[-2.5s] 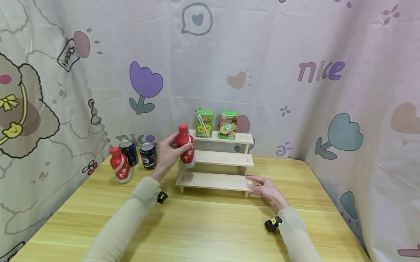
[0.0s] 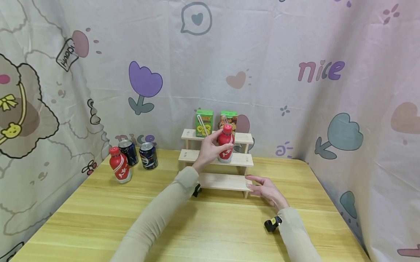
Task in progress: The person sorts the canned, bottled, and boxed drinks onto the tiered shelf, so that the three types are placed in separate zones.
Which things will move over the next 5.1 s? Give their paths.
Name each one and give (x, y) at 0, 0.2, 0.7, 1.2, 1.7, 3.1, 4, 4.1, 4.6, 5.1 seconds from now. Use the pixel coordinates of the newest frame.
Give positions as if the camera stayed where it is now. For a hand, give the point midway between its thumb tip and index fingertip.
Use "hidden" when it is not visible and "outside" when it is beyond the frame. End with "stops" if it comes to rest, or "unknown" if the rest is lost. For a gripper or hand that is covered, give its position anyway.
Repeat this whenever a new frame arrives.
left hand: (226, 136) (227, 135) (227, 133) (228, 133) (226, 133) (198, 138) (170, 148) (166, 149) (146, 153) (130, 151)

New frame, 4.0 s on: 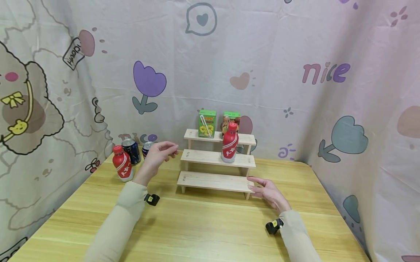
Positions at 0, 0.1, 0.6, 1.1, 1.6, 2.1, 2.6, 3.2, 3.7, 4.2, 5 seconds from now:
red and white drink bottle: (122, 164) (122, 164) (122, 164) (122, 164) (122, 164) (122, 164) (125, 162) (124, 162) (125, 164) (129, 159) (148, 156)
left hand: (173, 148) (168, 149) (149, 152) (133, 150) (116, 151) (109, 153) (111, 155) (115, 155) (112, 156) (118, 150) (138, 146)

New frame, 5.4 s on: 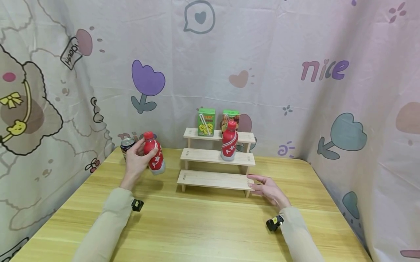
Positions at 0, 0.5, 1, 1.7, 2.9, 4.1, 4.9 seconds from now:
red and white drink bottle: (154, 154) (161, 148) (169, 144) (179, 142) (199, 141) (203, 140) (204, 140)
left hand: (145, 143) (153, 137) (161, 134) (173, 132) (196, 132) (200, 130) (201, 130)

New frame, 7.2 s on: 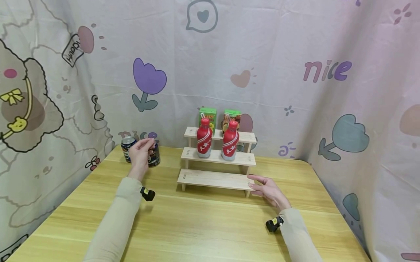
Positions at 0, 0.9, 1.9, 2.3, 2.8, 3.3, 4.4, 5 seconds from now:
dark blue Pepsi can: (154, 155) (152, 153) (151, 153) (151, 154) (153, 156) (155, 158) (169, 159) (179, 162)
left hand: (147, 138) (140, 146) (144, 145) (145, 147) (146, 149) (150, 150) (165, 151) (175, 154)

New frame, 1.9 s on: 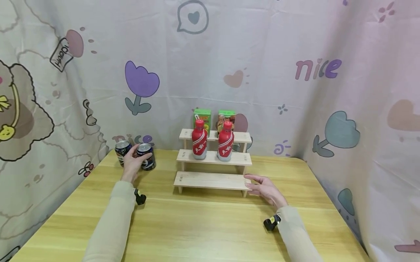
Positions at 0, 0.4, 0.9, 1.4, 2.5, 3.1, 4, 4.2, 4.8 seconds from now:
dark blue Pepsi can: (146, 156) (146, 158) (148, 160) (150, 161) (164, 162) (174, 164) (192, 170) (196, 170) (208, 170)
left hand: (138, 148) (139, 151) (141, 152) (145, 153) (160, 154) (171, 156) (190, 162) (194, 163) (206, 164)

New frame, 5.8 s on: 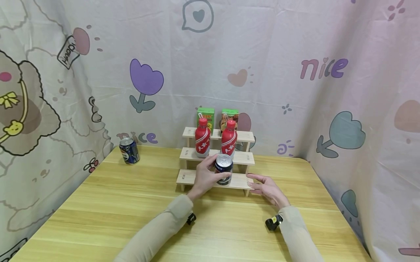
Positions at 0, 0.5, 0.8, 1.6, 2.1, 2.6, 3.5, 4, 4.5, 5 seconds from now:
left hand: (223, 165) (225, 163) (226, 163) (226, 163) (226, 163) (220, 158) (192, 155) (169, 151) (151, 149) (139, 148)

